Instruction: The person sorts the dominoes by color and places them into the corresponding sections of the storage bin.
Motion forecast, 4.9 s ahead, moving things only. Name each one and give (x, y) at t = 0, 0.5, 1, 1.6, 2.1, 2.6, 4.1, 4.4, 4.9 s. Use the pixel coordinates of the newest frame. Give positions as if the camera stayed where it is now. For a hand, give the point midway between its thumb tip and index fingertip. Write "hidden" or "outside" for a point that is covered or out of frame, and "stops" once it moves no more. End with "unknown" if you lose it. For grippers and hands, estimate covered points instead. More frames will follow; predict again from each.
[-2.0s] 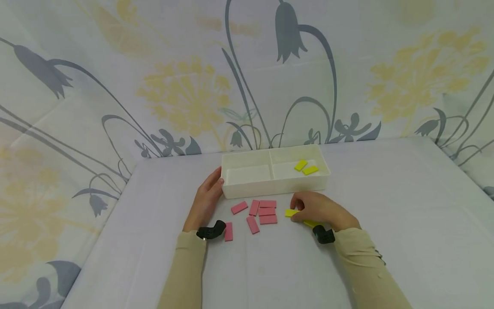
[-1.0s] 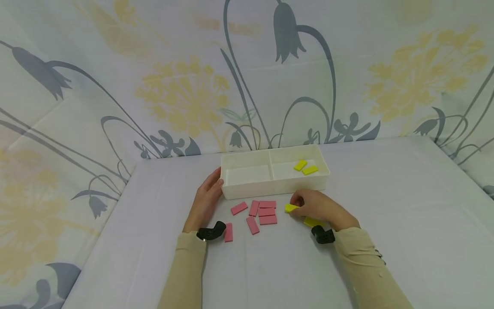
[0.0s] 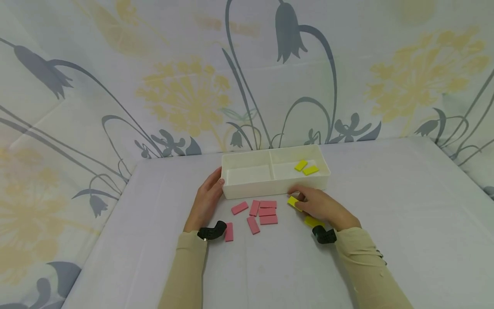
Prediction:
yellow domino: (295, 203) (295, 204) (296, 203) (294, 197) (291, 191) (293, 175) (296, 171) (295, 173) (290, 174)
right hand: (294, 201) (294, 201) (295, 199) (292, 192) (292, 186) (297, 174) stops

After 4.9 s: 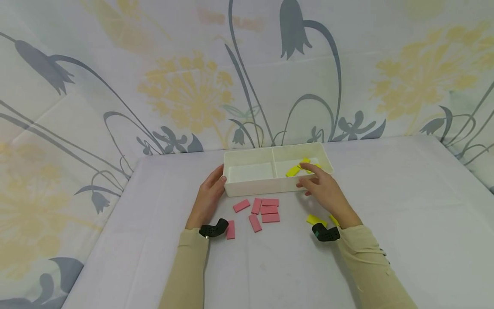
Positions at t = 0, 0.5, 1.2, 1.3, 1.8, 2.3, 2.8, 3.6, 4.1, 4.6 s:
right hand: (301, 171) (301, 172) (302, 174) (303, 173) (302, 187) (301, 203) (305, 210) (305, 216) (306, 214) (305, 202)

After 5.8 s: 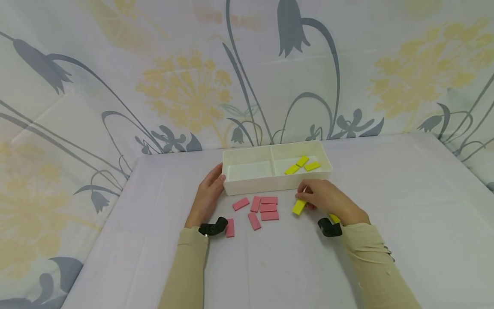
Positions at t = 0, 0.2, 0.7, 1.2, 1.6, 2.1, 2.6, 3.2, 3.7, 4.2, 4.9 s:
yellow domino: (299, 206) (300, 204) (295, 196) (293, 189) (293, 182) (292, 172) (291, 169) (288, 161) (288, 158) (286, 161) (284, 163)
right hand: (300, 198) (300, 196) (300, 190) (296, 184) (298, 176) (298, 169) (298, 168) (297, 160) (298, 159) (291, 163) (285, 168)

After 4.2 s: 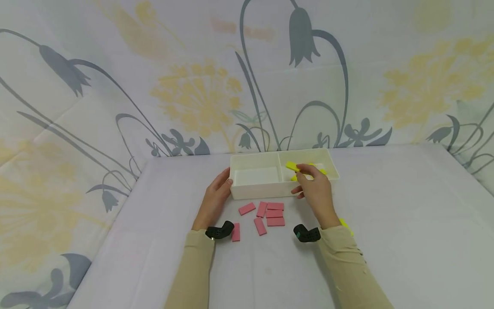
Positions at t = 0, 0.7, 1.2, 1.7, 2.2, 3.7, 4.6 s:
yellow domino: (293, 167) (291, 169) (286, 180) stops
right hand: (298, 169) (292, 173) (292, 175) (288, 171) (280, 183) (334, 209) (335, 221)

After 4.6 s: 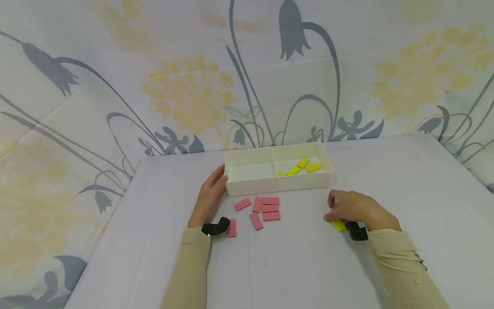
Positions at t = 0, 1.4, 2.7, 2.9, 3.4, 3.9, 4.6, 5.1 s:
yellow domino: (337, 223) (319, 209) (301, 173) (300, 171) (296, 164) (293, 161) (291, 164) (289, 165)
right hand: (329, 214) (314, 199) (303, 166) (304, 164) (303, 158) (299, 160) (291, 169) (292, 170)

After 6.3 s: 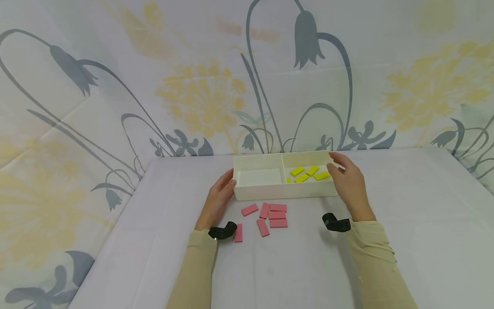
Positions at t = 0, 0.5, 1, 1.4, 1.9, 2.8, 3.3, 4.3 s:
left hand: (236, 175) (236, 175) (236, 177) (237, 184) (239, 193) (244, 215) (250, 220) (248, 216)
right hand: (330, 157) (336, 166) stops

